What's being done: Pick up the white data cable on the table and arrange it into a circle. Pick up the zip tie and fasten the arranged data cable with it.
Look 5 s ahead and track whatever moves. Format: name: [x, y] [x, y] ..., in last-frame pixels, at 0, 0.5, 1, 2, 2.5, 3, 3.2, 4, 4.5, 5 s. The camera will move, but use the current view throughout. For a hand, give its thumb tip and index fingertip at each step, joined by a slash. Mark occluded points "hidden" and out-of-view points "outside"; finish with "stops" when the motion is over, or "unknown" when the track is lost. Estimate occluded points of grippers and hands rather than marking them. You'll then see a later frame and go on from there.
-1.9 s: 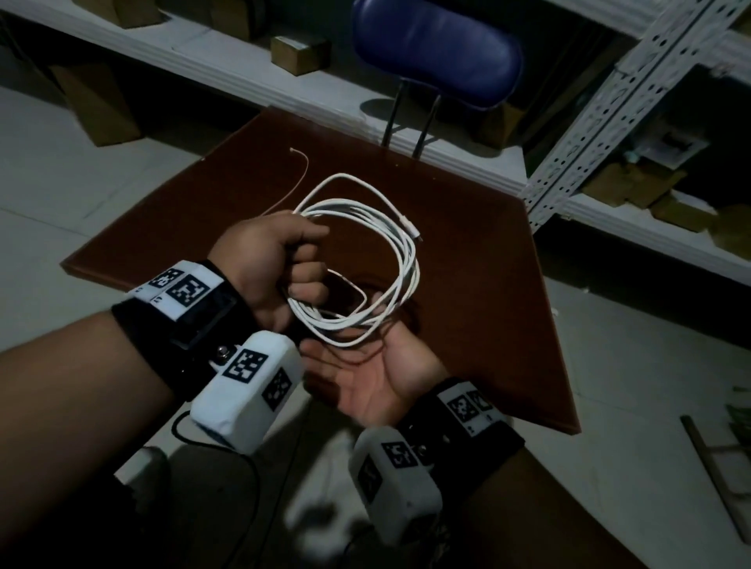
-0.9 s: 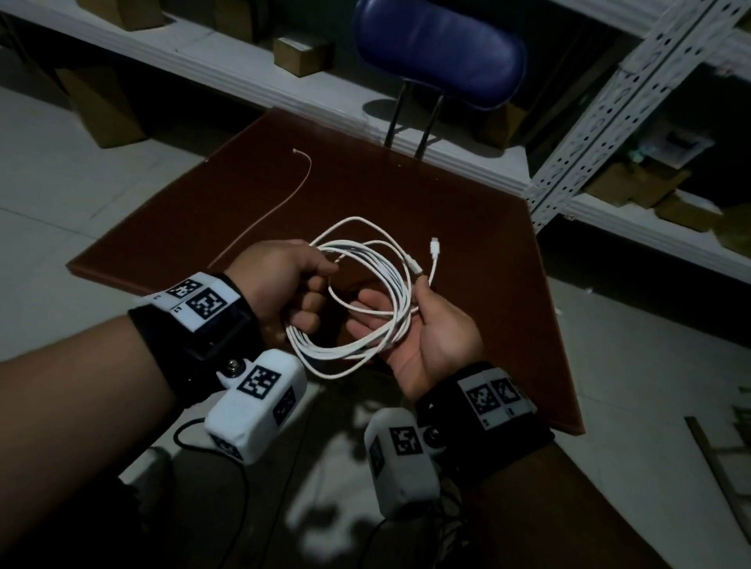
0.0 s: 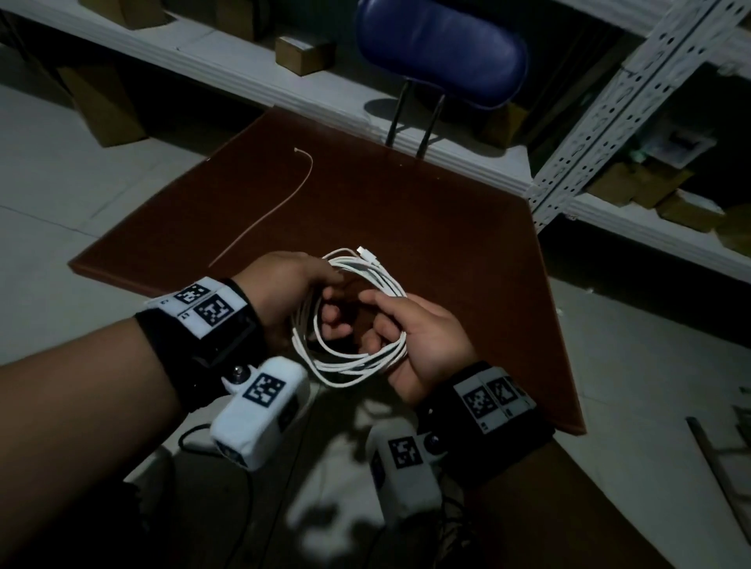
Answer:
white data cable: [351, 314] [351, 320] [351, 323] [351, 301] [350, 304] [351, 300] [347, 300] [381, 293] [384, 281] [379, 280]
white zip tie: [276, 209] [276, 209] [276, 209] [276, 209] [276, 209] [276, 209] [259, 195] [306, 192] [297, 233] [317, 224]
left hand: [344, 280]/[334, 296] [340, 281]/[315, 280] [342, 284]/[313, 283] [335, 248]/[302, 262] [290, 203]/[301, 235] [199, 208]/[192, 223] [235, 249]/[213, 260] [294, 239]/[309, 230] [316, 220]/[305, 211] [323, 236]/[328, 236]
right hand: [370, 295]/[364, 301] [374, 320]/[368, 295] [375, 314]/[369, 294] [388, 279]/[381, 290] [392, 263]/[387, 289] [394, 262]/[389, 286] [390, 261]/[385, 285] [428, 255]/[418, 281] [433, 248]/[418, 276] [423, 250]/[410, 279]

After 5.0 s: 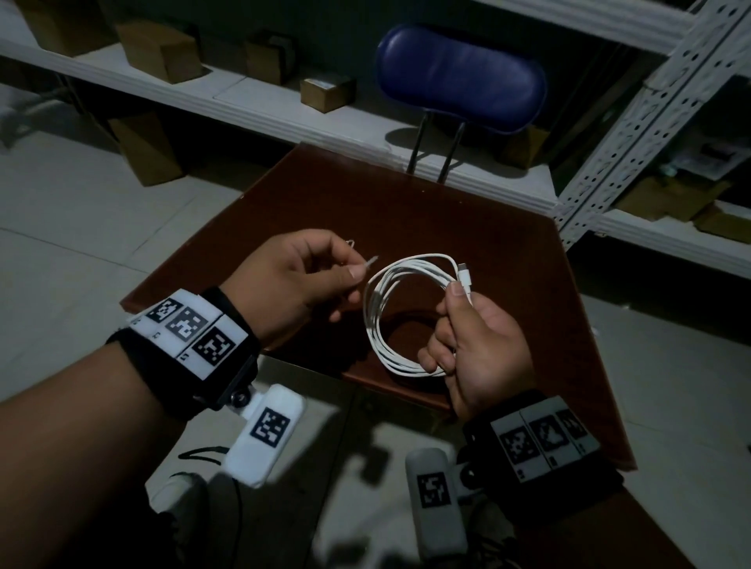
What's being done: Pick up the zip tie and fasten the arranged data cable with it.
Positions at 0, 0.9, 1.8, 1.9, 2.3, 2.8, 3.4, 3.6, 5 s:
white data cable: [412, 313] [437, 328] [443, 334] [451, 330] [472, 323] [479, 317] [444, 322] [420, 328] [410, 327]
white zip tie: [356, 269] [260, 294] [379, 272] [377, 277] [358, 284] [379, 294] [405, 304] [436, 315] [502, 281]
left hand: [357, 274]/[362, 274] [366, 292]/[374, 290] [256, 234]/[266, 233] [249, 238]/[261, 238] [242, 248]/[251, 239] [269, 258]/[284, 246] [315, 273]/[332, 275] [355, 281]/[366, 277] [415, 275]/[407, 286]
right hand: [455, 282]/[442, 312] [475, 295]/[458, 319] [488, 307]/[468, 327] [499, 304]/[476, 322] [522, 302]/[495, 317] [526, 296]/[498, 312] [485, 297]/[460, 312] [471, 296]/[435, 319] [448, 300]/[438, 312]

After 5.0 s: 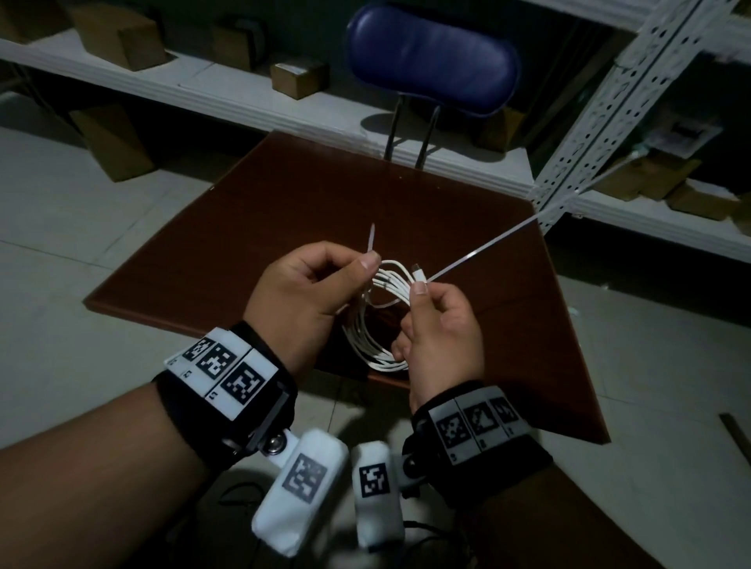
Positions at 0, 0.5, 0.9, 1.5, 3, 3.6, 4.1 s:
white data cable: [383, 313] [360, 324] [351, 334] [359, 328] [349, 342] [358, 332] [362, 331]
white zip tie: [464, 259] [423, 249] [393, 264] [411, 270] [373, 267] [355, 311] [371, 332]
left hand: [379, 258]/[373, 270] [366, 242]/[367, 239] [375, 240]/[372, 242] [355, 238]/[355, 231] [377, 245]/[377, 262] [373, 273]/[356, 293] [368, 266]/[353, 290]
right hand: [420, 284]/[410, 296] [385, 294]/[377, 306] [370, 304]/[367, 326] [386, 292]/[376, 311] [354, 316]/[351, 337] [391, 287]/[382, 267] [391, 289]/[376, 293]

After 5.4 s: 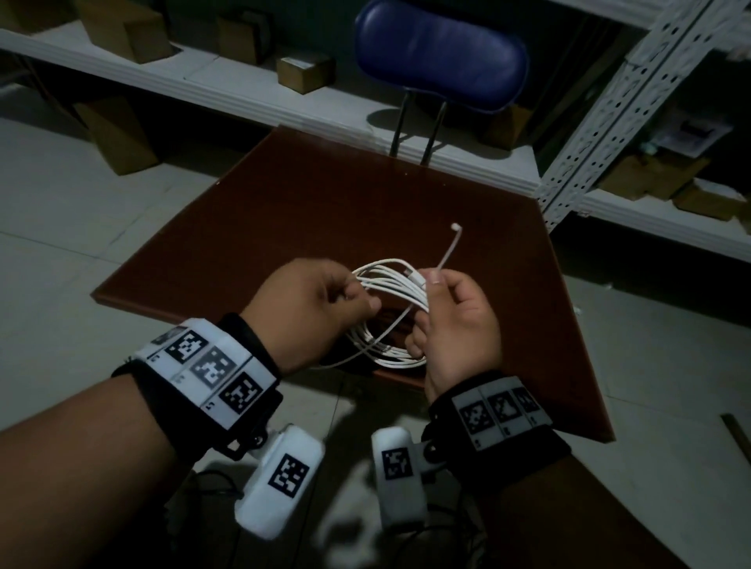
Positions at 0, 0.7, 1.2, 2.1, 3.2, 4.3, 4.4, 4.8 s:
white data cable: [390, 311] [417, 300] [402, 325] [397, 337] [389, 330] [395, 333] [397, 333] [394, 338]
white zip tie: [364, 350] [363, 381] [353, 399] [345, 406] [336, 408] [348, 416] [346, 414] [333, 427]
left hand: [378, 296]/[365, 309] [381, 322]/[368, 336] [385, 278]/[370, 262] [386, 286]/[366, 272] [371, 283]/[374, 297] [379, 286]/[376, 271] [385, 292]/[374, 279] [390, 306]/[381, 288]
right hand: [434, 274]/[417, 280] [466, 261]/[450, 271] [412, 280]/[403, 297] [403, 284]/[393, 293] [400, 282]/[391, 289] [418, 284]/[407, 293] [416, 284]/[406, 292] [409, 284]/[399, 293]

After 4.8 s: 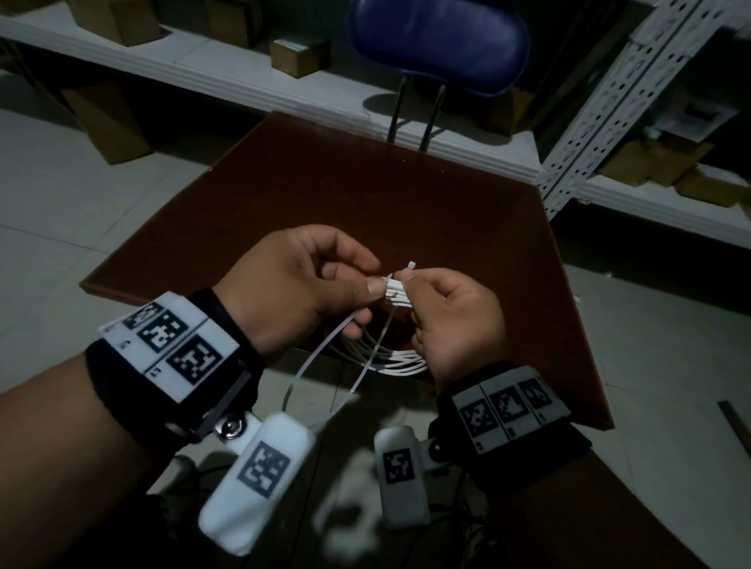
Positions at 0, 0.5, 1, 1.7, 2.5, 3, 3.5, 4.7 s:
white zip tie: [329, 417] [334, 419] [334, 420] [331, 411] [329, 399] [339, 390] [341, 420] [349, 428]
left hand: [386, 293]/[377, 274] [380, 284]/[340, 261] [373, 281]/[338, 262] [376, 288]/[373, 309] [370, 285]/[350, 318] [358, 271]/[361, 287] [362, 268]/[358, 291] [374, 274]/[379, 293]
right hand: [406, 271]/[395, 279] [394, 278]/[382, 279] [389, 283]/[377, 278] [397, 279]/[386, 280] [395, 285]/[384, 280] [426, 266]/[419, 275] [419, 269]/[410, 278] [413, 270]/[404, 274]

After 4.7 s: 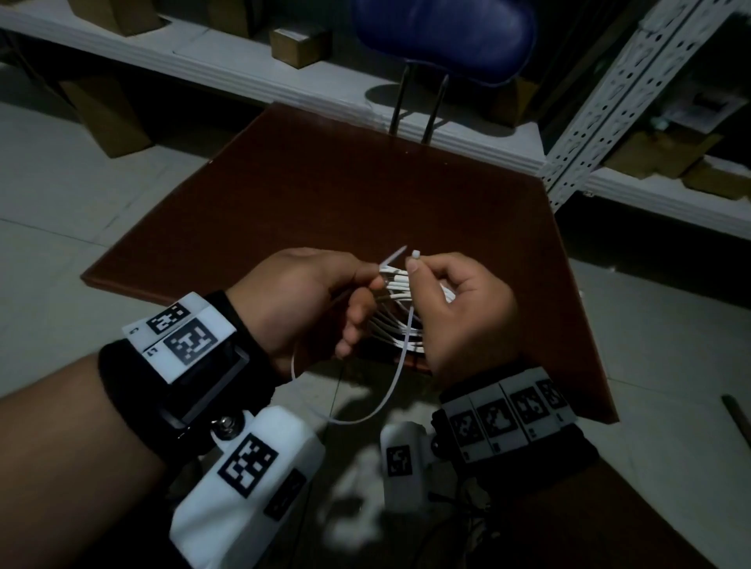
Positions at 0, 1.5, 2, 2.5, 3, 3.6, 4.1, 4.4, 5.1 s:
white data cable: [397, 309] [401, 285] [396, 287] [390, 288] [390, 287] [394, 294] [408, 300] [405, 303] [412, 304]
white zip tie: [352, 421] [364, 400] [378, 413] [370, 406] [373, 382] [347, 351] [360, 369] [375, 336] [396, 269]
left hand: [377, 265]/[383, 285] [396, 293]/[413, 314] [410, 290]/[413, 310] [409, 303]/[418, 311] [417, 319]/[402, 314] [405, 297]/[394, 319] [361, 255]/[359, 297] [389, 271]/[389, 308] [389, 270]/[398, 299]
right hand: [417, 261]/[408, 266] [458, 244]/[435, 245] [447, 246]/[421, 247] [432, 251]/[409, 253] [432, 251]/[415, 254] [435, 254]/[423, 259] [446, 252]/[438, 262] [421, 264]/[414, 265] [407, 269]/[401, 265]

